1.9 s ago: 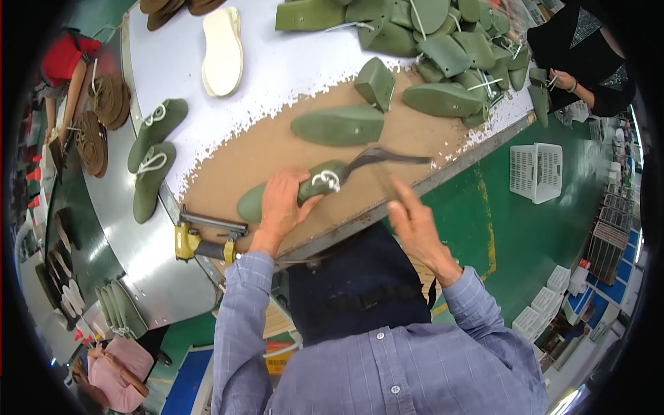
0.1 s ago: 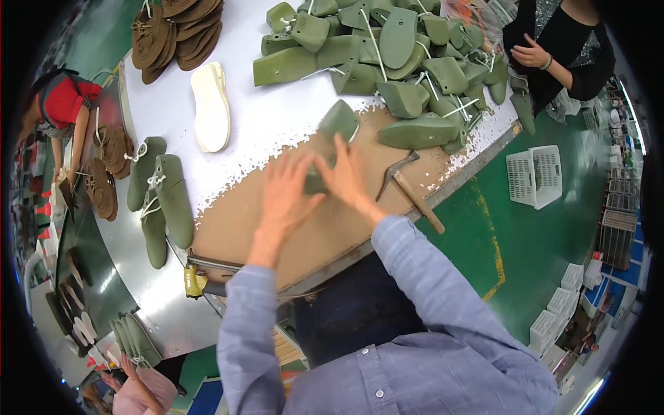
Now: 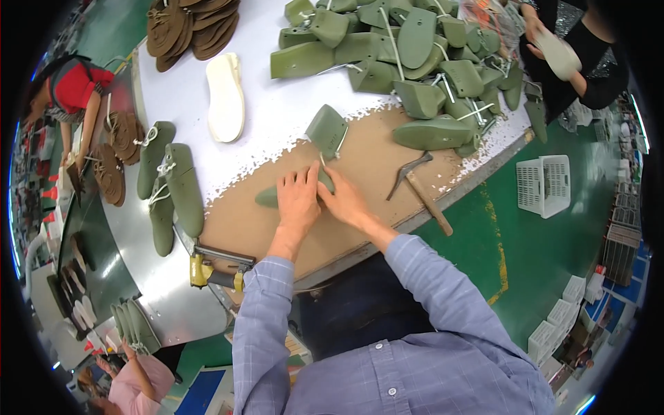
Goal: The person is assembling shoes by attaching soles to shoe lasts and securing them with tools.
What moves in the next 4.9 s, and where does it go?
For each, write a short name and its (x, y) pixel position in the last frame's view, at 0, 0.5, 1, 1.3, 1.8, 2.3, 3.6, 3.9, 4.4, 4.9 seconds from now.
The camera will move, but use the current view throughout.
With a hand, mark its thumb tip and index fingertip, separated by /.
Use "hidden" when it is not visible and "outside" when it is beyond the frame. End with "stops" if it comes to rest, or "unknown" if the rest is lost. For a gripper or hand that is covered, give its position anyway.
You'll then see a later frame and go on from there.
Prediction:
wooden-handled hammer: (420, 190) (420, 190) (420, 190) (420, 190) (426, 180) (369, 240) (369, 256) (361, 239) (368, 253) (371, 246)
green shoe last: (294, 191) (309, 234) (309, 238) (299, 251) (320, 288) (340, 278) (339, 269) stops
green shoe last top piece: (327, 131) (281, 183) (277, 212) (335, 238) hidden hidden hidden hidden hidden hidden
left hand: (321, 202)/(315, 167) (324, 254)/(299, 233) (304, 264)/(303, 233) (340, 274)/(331, 258) (359, 296)/(366, 293) (360, 270)/(366, 268) (365, 253)/(371, 260) (363, 255)/(366, 258) (364, 255)/(363, 255) (363, 257)/(358, 256)
right hand: (320, 185)/(326, 167) (316, 191)/(311, 180) (294, 199)/(302, 207) (337, 259)/(347, 268) (443, 208)/(445, 180) (402, 242)/(385, 239) (399, 241)/(379, 253) (388, 234)/(371, 234) (397, 239)/(376, 241) (393, 233)/(374, 236)

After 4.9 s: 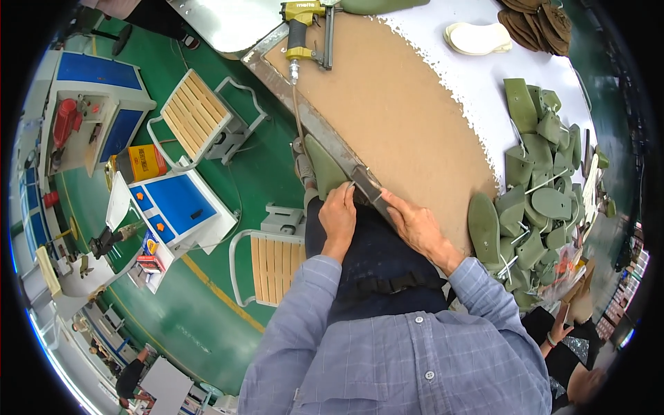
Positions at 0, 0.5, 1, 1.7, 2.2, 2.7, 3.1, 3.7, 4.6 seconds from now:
wooden-handled hammer: (372, 192) (374, 190) (375, 195) (384, 189) (392, 192) (375, 187) (380, 182) (374, 185) (379, 179)
green shoe last: (326, 168) (326, 165) (331, 172) (339, 188) (341, 199) (328, 171) (332, 173) (332, 174) (339, 187)

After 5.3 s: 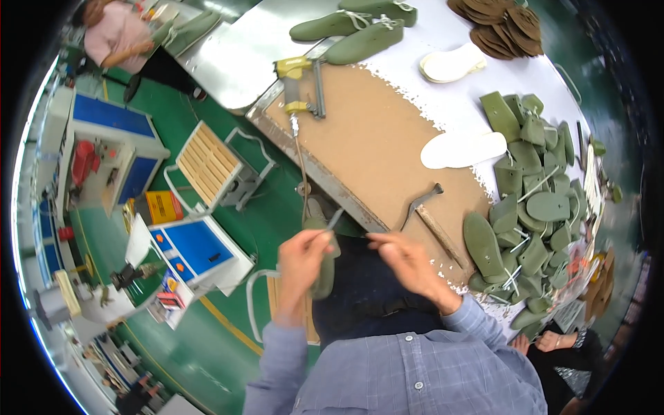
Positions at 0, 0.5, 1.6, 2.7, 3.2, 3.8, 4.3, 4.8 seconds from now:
green shoe last: (322, 261) (356, 159) (376, 179) (358, 149) stops
left hand: (323, 237)/(326, 237) (306, 234)/(294, 203) (363, 200)/(378, 185) (360, 174)/(375, 155) stops
right hand: (380, 250)/(372, 240) (309, 228)/(289, 194) (381, 142)/(381, 138) (385, 177)/(386, 185) (379, 172)/(383, 175) (382, 179)/(385, 182) stops

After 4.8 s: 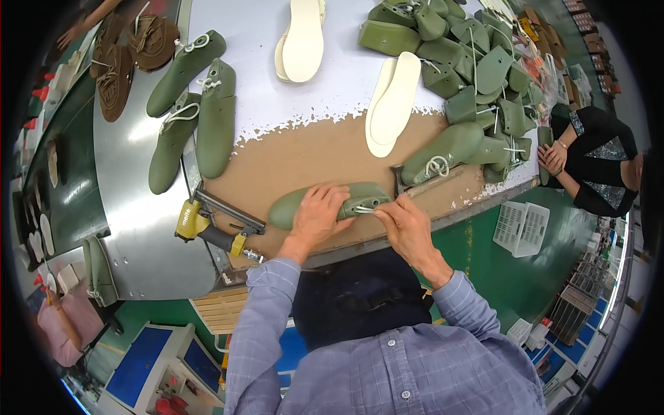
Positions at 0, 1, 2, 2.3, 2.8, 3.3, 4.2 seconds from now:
wooden-handled hammer: (417, 188) (417, 188) (413, 196) (363, 195) (442, 227) (442, 227) (383, 218)
green shoe last: (328, 204) (324, 204) (293, 184) (291, 181) (229, 133) (199, 131) (199, 131)
green shoe last: (442, 154) (442, 154) (442, 154) (442, 154) (434, 148) (345, 155) (237, 130)
green shoe last: hidden (463, 196) (463, 196) (463, 196) (463, 196) (459, 193) (275, 135)
left hand: (349, 217)/(346, 196) (345, 214)/(339, 193) (315, 190)/(306, 171) (310, 191)/(302, 169) (283, 108)/(258, 81) (336, 192)/(350, 165) (262, 170)/(253, 143)
right hand: (379, 212)/(383, 211) (417, 214)/(418, 197) (393, 201)/(387, 190) (343, 208)/(340, 195) (431, 155)/(444, 148) (455, 190)/(468, 191) (372, 230)/(368, 213)

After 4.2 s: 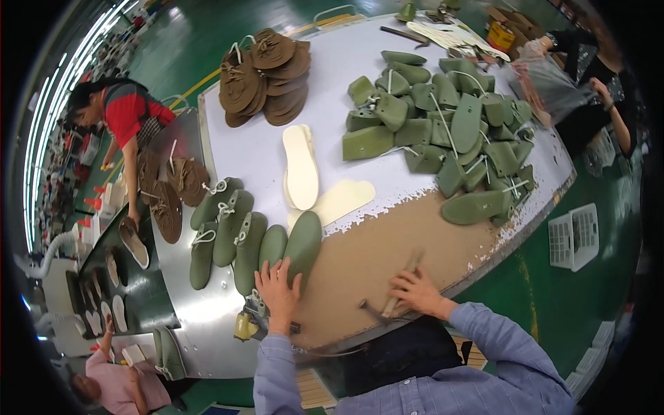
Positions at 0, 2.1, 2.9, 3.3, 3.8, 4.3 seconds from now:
wooden-handled hammer: (394, 299) (437, 251) stops
green shoe last: (272, 251) (328, 284) stops
green shoe last: (302, 249) (383, 304) (395, 367) (404, 350) (401, 347) (408, 341)
white insole: (340, 201) hidden (392, 372) (395, 361) (402, 351) (407, 343)
left hand: (297, 277)/(285, 259) (394, 344)/(376, 334) (381, 388)/(371, 371) (432, 346)/(418, 334) (424, 336)/(411, 325) (429, 328)/(419, 321)
right hand: (401, 306)/(393, 293) (398, 334)/(385, 302) (420, 351)/(402, 362) (418, 346)/(411, 344) (432, 331)/(422, 323) (280, 352)/(268, 340)

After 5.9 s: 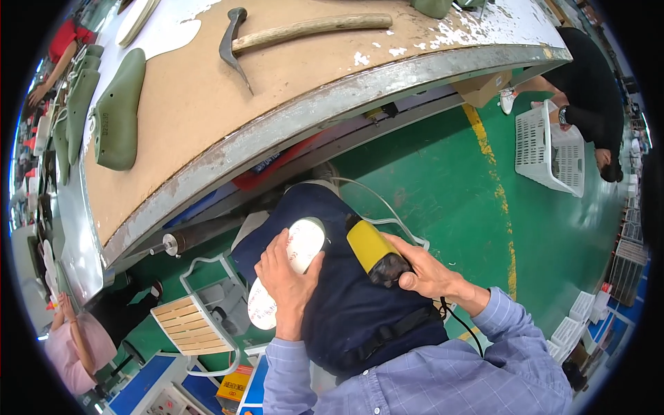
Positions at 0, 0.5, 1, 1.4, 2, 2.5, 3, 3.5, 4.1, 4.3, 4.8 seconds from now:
green shoe last: (119, 109) (119, 109) (119, 109) (119, 109) (119, 109) (119, 109) (119, 109) (132, 109) (212, 243) (264, 308) (290, 266)
green shoe last: (287, 274) (288, 275) (296, 266) (288, 278) (286, 272) (100, 300) (80, 245) stops
white insole: (285, 273) (287, 274) (295, 264) (288, 273) (286, 266) (126, 336) hidden hidden hidden hidden hidden
white insole: (166, 37) (166, 37) (166, 37) (166, 37) (166, 37) (166, 37) (166, 37) (176, 57) (190, 205) (246, 314) (281, 275)
yellow pneumatic staple gun: (376, 252) (339, 268) (314, 302) (301, 321) (341, 311) (348, 292) (337, 305) (337, 305) (337, 305) (337, 305) (331, 307)
left hand: (318, 256)/(285, 231) (318, 256)/(289, 229) (303, 299)/(268, 283) (301, 300)/(255, 289) (299, 294)/(252, 273) (91, 330)/(81, 318) (83, 259)/(74, 262) (142, 114)/(121, 102) (222, 324)/(188, 326) (310, 308)/(259, 295) (326, 263)/(292, 235)
right hand: (401, 287)/(377, 233) (356, 305)/(343, 247) (328, 331)/(328, 279) (319, 344)/(312, 294) (363, 341)/(350, 286) (357, 305)/(347, 283) (190, 63)/(195, 43) (176, 70)/(189, 52) (268, 298)/(238, 245) (316, 273)/(288, 278) (352, 279)/(346, 267)

